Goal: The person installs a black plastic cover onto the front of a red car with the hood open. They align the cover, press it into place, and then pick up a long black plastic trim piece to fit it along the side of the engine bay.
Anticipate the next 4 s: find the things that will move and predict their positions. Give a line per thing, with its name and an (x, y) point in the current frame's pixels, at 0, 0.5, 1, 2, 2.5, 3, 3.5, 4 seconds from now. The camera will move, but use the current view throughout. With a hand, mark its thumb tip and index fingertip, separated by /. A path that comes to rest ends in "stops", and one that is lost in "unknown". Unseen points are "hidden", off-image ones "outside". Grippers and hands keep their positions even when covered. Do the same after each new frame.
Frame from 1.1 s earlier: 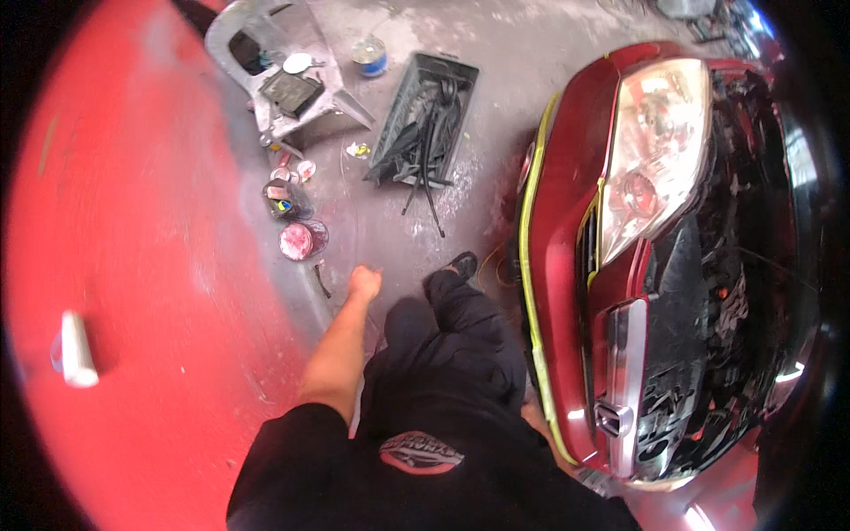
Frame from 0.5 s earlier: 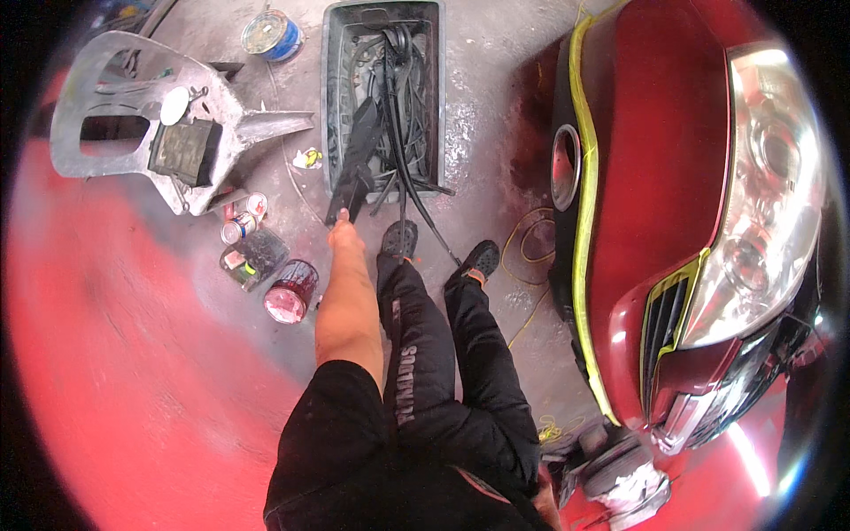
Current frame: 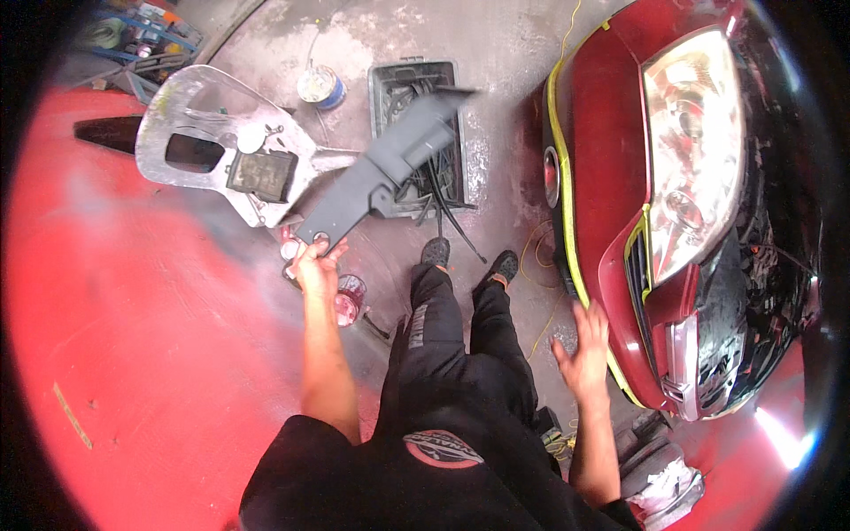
long black plastic trim panel: (386, 162) (429, 334) (549, 420) (721, 413) (776, 383) (806, 347) hidden hidden
left hand: (325, 241)/(321, 227) (418, 221)/(397, 179) (562, 273)/(569, 238) (636, 476)/(651, 463) (714, 398)/(734, 383) (739, 363)/(752, 316) (776, 142)/(772, 132) (769, 111)/(770, 110)
right hand: (557, 345)/(576, 310) (488, 353)/(491, 328) (539, 410)/(546, 392) (714, 410)/(697, 392) (747, 384)/(736, 366) (746, 373)/(729, 385) (764, 202)/(759, 195) (757, 170)/(757, 170)

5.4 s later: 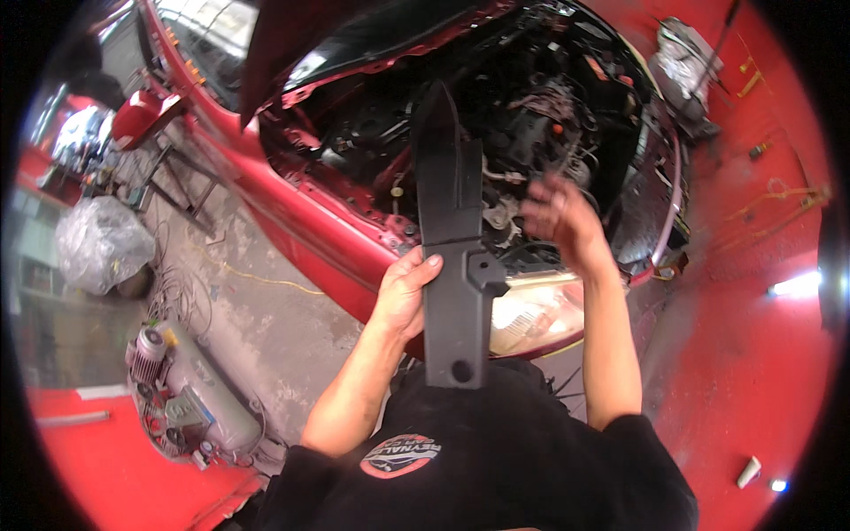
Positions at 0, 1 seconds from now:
long black plastic trim panel: (450, 236) (378, 205)
left hand: (442, 258)/(454, 243) (377, 210)/(372, 204)
right hand: (560, 198)/(547, 177) (454, 250)/(457, 231)

